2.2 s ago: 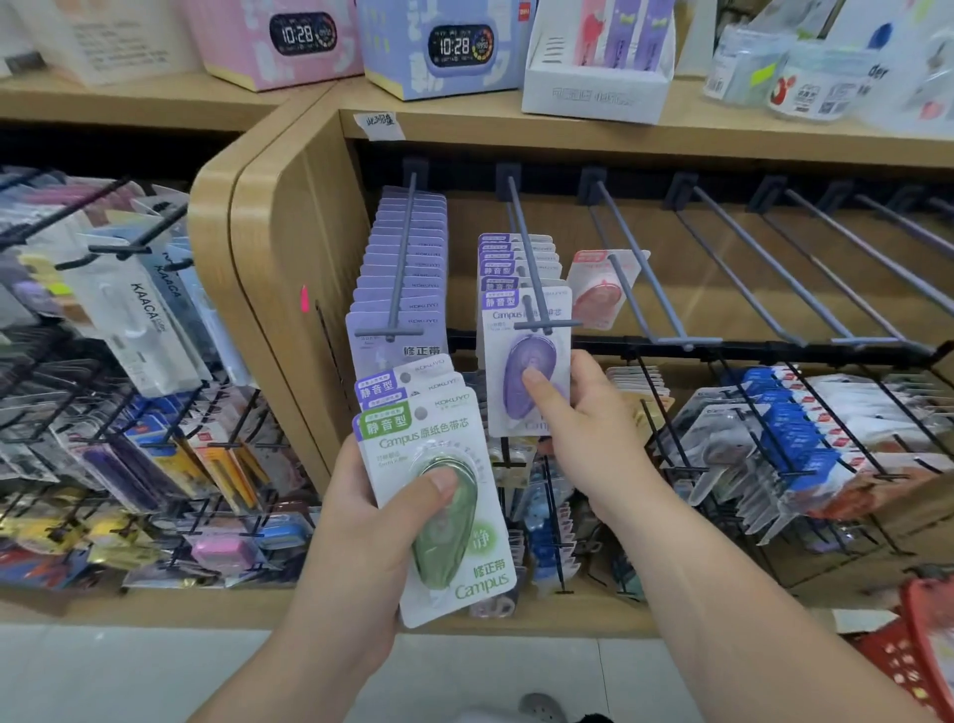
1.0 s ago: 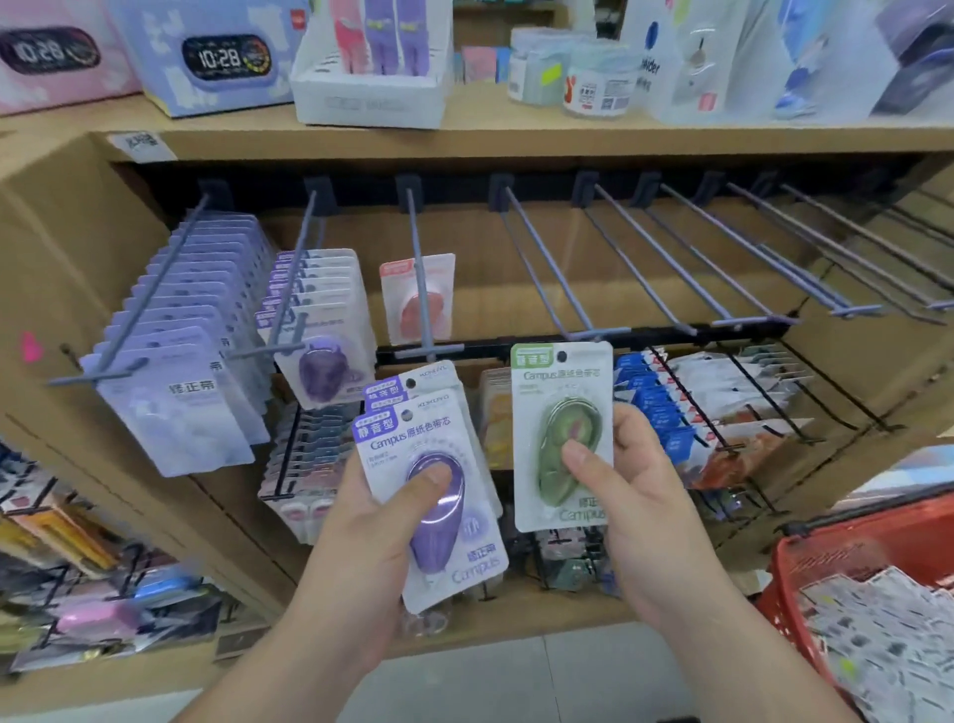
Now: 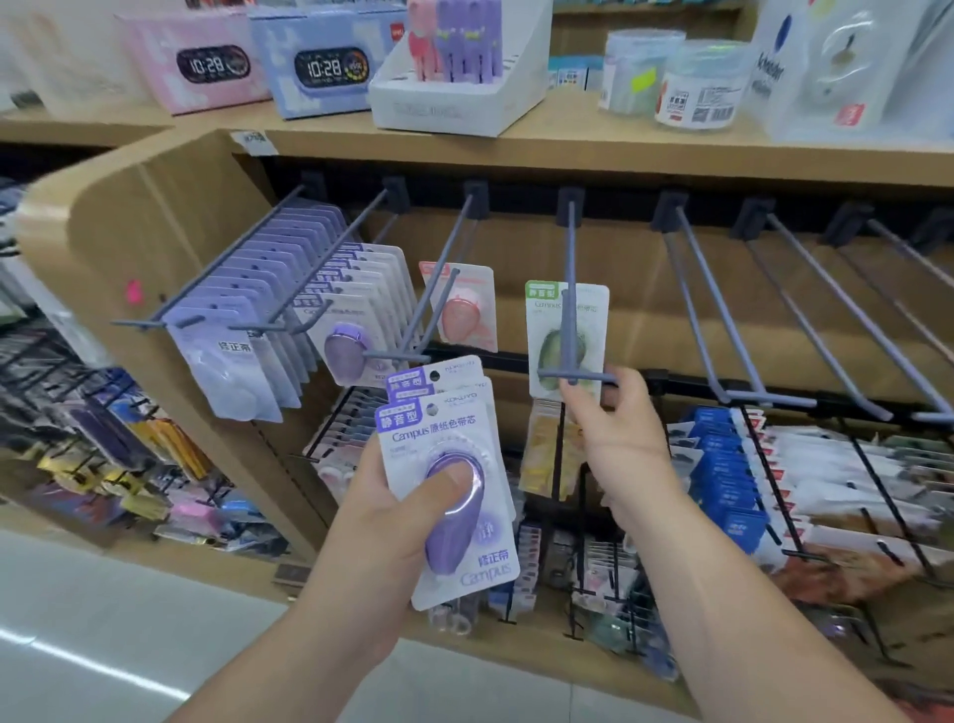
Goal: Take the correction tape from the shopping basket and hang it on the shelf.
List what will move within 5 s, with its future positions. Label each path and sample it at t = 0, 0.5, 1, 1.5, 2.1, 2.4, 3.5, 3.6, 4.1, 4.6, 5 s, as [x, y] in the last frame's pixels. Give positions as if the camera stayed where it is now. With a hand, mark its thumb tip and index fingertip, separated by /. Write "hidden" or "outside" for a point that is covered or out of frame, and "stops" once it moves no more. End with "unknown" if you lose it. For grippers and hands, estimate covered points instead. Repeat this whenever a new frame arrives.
purple correction tape pack: [447, 498] [398, 490] [301, 448] [298, 403] [343, 361] [353, 350] hidden hidden hidden hidden hidden
purple correction tape pack: hidden hidden [237, 463] [197, 460] [181, 468] [200, 465] [302, 406] [302, 410] [318, 385] hidden hidden
purple correction tape pack: hidden hidden hidden [173, 368] [171, 367] [184, 364] [189, 439] [192, 440] [188, 446] [232, 430] [295, 409]
left hand: [494, 488]/[457, 432] [422, 468]/[401, 426] [242, 449]/[260, 413] [186, 447]/[190, 408] [185, 449]/[181, 409] [191, 446]/[193, 404] [189, 436]/[193, 399] [191, 438]/[196, 401] [190, 444]/[192, 406] [213, 428]/[253, 394] [285, 394]/[302, 382]
right hand: [569, 375]/[585, 370] [393, 527]/[420, 488] [298, 468]/[313, 446] [291, 427]/[312, 399] [342, 377]/[349, 375] [347, 377]/[368, 367] [305, 409]/[312, 388] [306, 412]/[313, 392] [316, 385]/[326, 373] [375, 413]/[368, 413] [382, 414]/[367, 423]

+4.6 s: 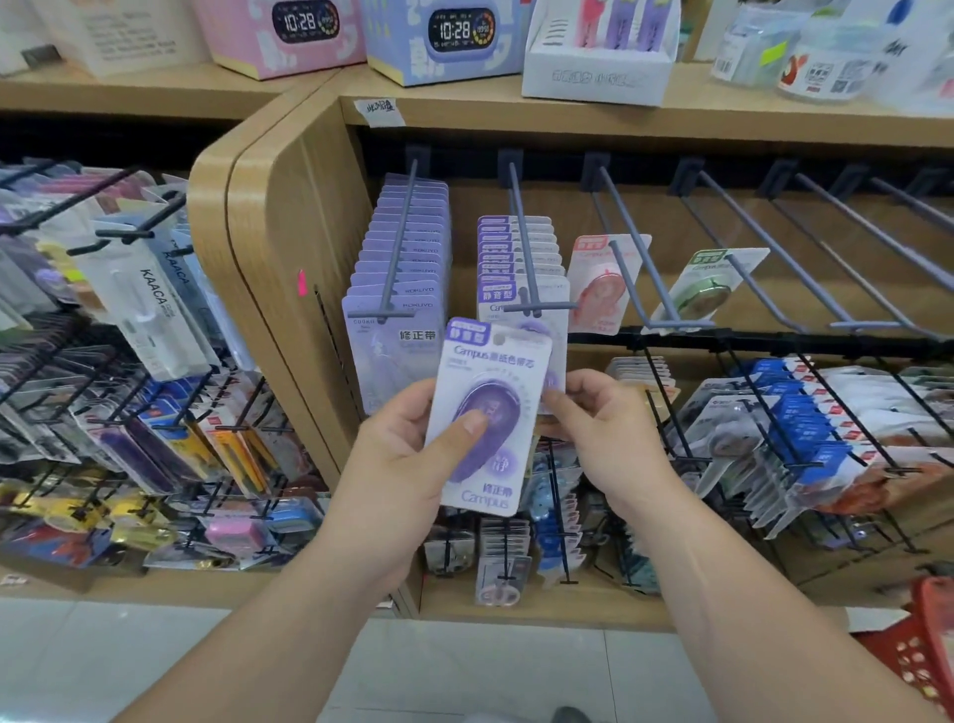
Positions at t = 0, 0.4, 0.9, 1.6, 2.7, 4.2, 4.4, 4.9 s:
purple correction tape pack: [486, 417] [518, 391] [518, 353] hidden hidden hidden hidden hidden
left hand: [480, 416]/[486, 380] [510, 376]/[516, 363] [506, 350]/[515, 368] [795, 573]/[771, 575] outside/[941, 615] outside outside outside
right hand: [547, 390]/[537, 391] [551, 391]/[541, 401] [561, 377]/[541, 379] outside outside outside outside outside

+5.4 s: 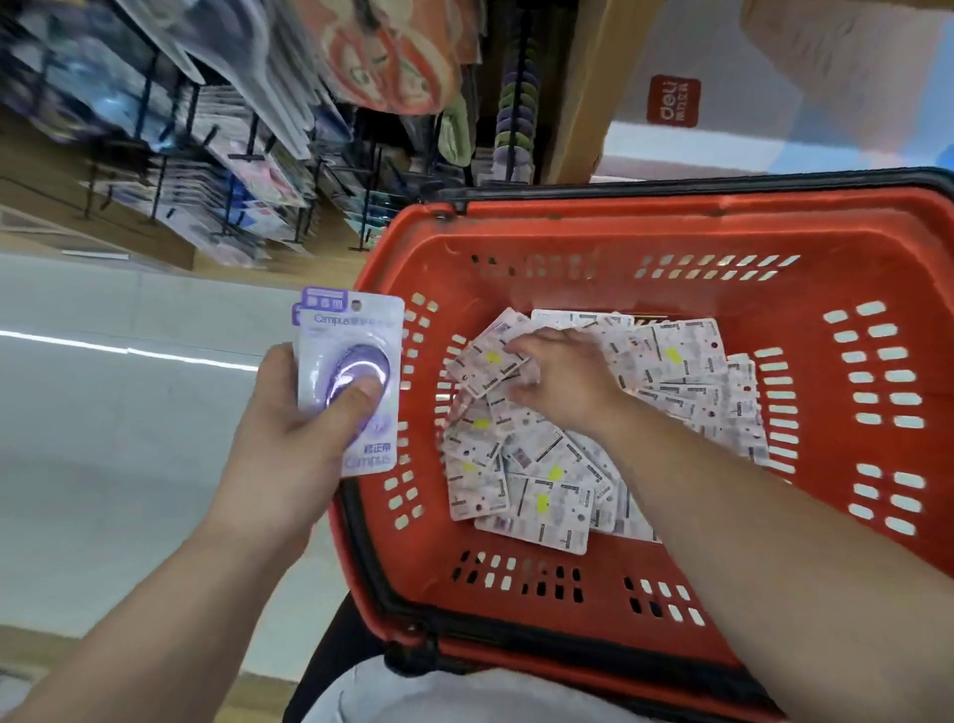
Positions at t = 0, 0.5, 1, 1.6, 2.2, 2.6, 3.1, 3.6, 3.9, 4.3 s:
green correction tape pack: [492, 353] [480, 334] [491, 417] [408, 403] [405, 417] [457, 420] [484, 403] [408, 369] [411, 367] [376, 372]
purple correction tape pack: hidden hidden hidden [540, 341] [531, 350] [587, 458] [536, 461] [463, 414] [467, 413] [446, 416]
purple correction tape pack: hidden hidden hidden hidden hidden hidden hidden [569, 356] [553, 348] [581, 385]
left hand: [371, 370]/[350, 347] [358, 394]/[349, 360] [512, 402]/[479, 366] [427, 399]/[384, 356] [425, 413]/[381, 369] [487, 417]/[444, 362] [553, 469]/[540, 392] [474, 424]/[454, 365] [486, 422]/[451, 360] [463, 430]/[422, 352]
right hand: [504, 389]/[506, 349] [505, 329]/[510, 349] [528, 372]/[553, 415] [571, 349]/[570, 333] [547, 349]/[546, 335] [588, 393]/[604, 407] [536, 377]/[575, 401] [598, 344]/[609, 329] [585, 360]/[577, 339] [605, 342]/[613, 348]

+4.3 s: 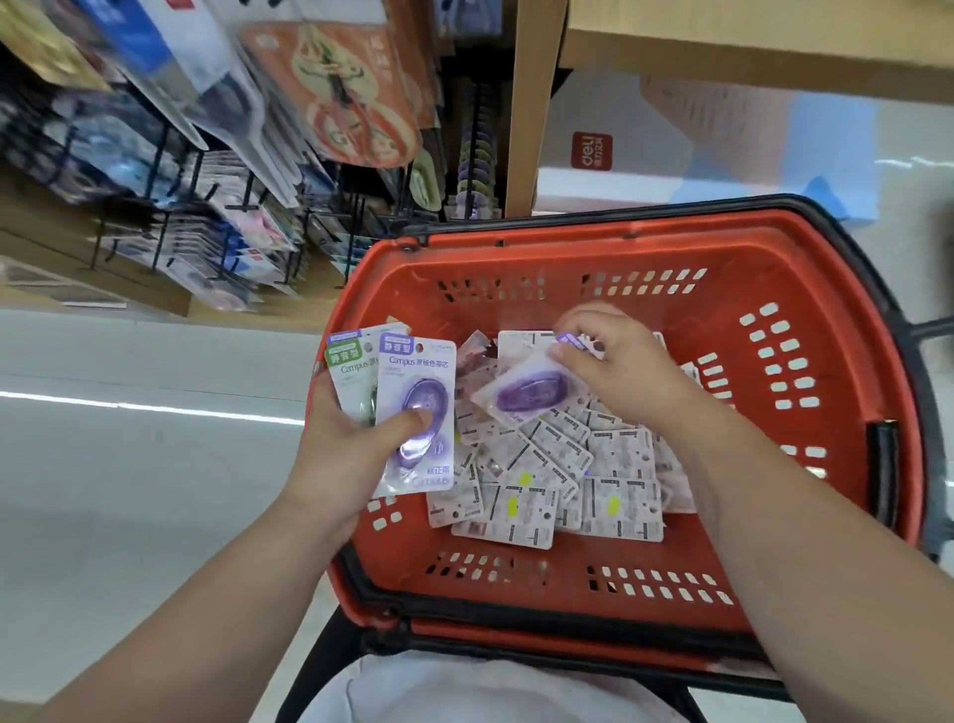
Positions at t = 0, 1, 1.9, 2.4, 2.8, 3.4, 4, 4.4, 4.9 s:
purple correction tape pack: [414, 416] [446, 397] [378, 393] [393, 374] [279, 410] outside outside outside outside
purple correction tape pack: [534, 386] [509, 448] [438, 423] [475, 412] [391, 455] outside outside outside outside
green correction tape pack: hidden hidden [554, 435] [552, 398] [504, 421] outside outside outside outside
left hand: [430, 426]/[393, 361] [507, 450]/[503, 389] [445, 438]/[436, 389] [490, 423]/[457, 361] [403, 473]/[381, 380] outside outside outside outside
right hand: [551, 348]/[558, 353] [499, 364]/[516, 379] [557, 430]/[567, 438] [557, 375]/[556, 420] [503, 367]/[448, 315] outside outside outside unknown

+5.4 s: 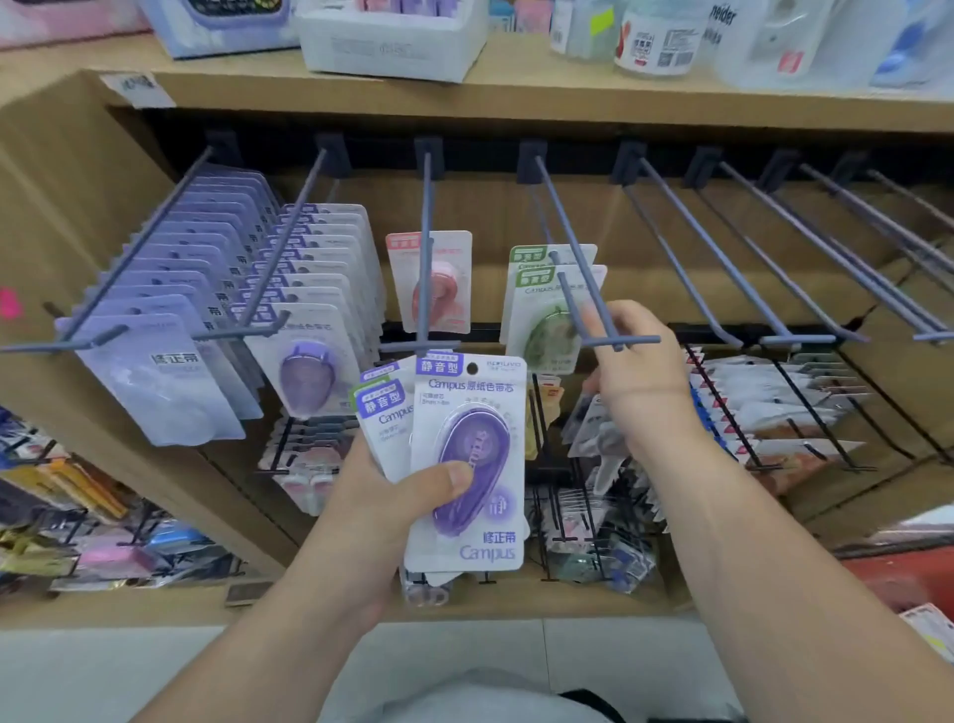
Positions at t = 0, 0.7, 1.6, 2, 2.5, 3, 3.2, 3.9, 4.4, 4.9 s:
green correction tape pack: hidden hidden [16, 436] [22, 432] [43, 437] [116, 431] [162, 420] [128, 531] [102, 525] [226, 510]
purple correction tape pack: [386, 420] [227, 482] [100, 542] [104, 546] [127, 551] [194, 553] [237, 532] [288, 413] [302, 367] [305, 359]
purple correction tape pack: [468, 462] [303, 531] [259, 412] [246, 419] [291, 378] [266, 360] [266, 360] hidden hidden hidden
left hand: [476, 499]/[457, 412] [302, 510]/[329, 451] [105, 547]/[139, 457] [107, 541]/[153, 453] [153, 538]/[164, 459] [205, 547]/[244, 456] [279, 508]/[279, 435] [135, 503]/[154, 450] [150, 484]/[136, 448] [262, 497]/[265, 437]
right hand: [589, 298]/[580, 329] [330, 514]/[344, 472] [284, 407]/[299, 376] [274, 409]/[289, 380] [301, 379]/[320, 376] [220, 536]/[282, 492] [242, 560]/[267, 506] [304, 409]/[303, 384] [307, 380]/[318, 372] [225, 572]/[279, 504]

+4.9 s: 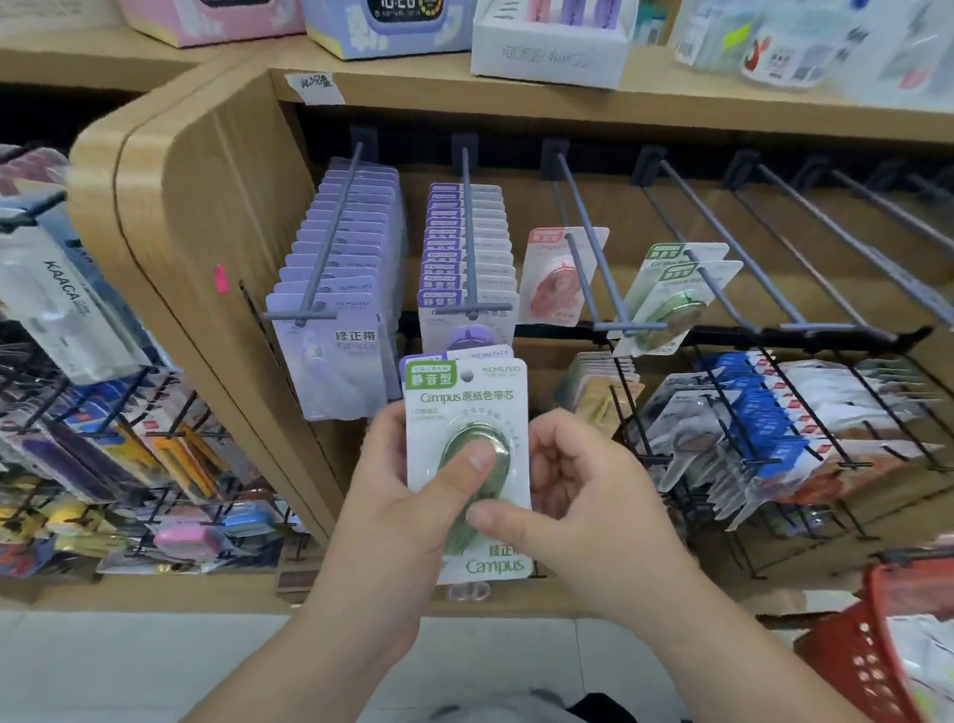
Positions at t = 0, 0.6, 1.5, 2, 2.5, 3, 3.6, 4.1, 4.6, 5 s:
purple correction tape pack: hidden hidden hidden hidden [510, 410] [370, 454] [363, 447] [456, 394] [470, 361] [468, 355]
purple correction tape pack: hidden [609, 448] [658, 452] [665, 455] [598, 440] [483, 400] [470, 380] hidden hidden hidden
green correction tape pack: [468, 468] [745, 403] [739, 370] [681, 315] stops
left hand: [481, 460]/[462, 409] [635, 427]/[600, 392] [689, 437]/[623, 402] [683, 443]/[625, 406] [588, 440]/[546, 402] [382, 467]/[374, 410] [355, 454]/[361, 420] [439, 398]/[452, 380] [453, 370]/[462, 371] [495, 430]/[503, 455]
right hand: [460, 525]/[494, 468] [734, 430]/[739, 393] [725, 388]/[736, 375] [674, 346]/[685, 343] [606, 490]/[599, 450] [491, 426]/[491, 403] [472, 398]/[475, 394] [487, 404]/[494, 405] [515, 392]/[496, 394] [592, 443]/[584, 438]

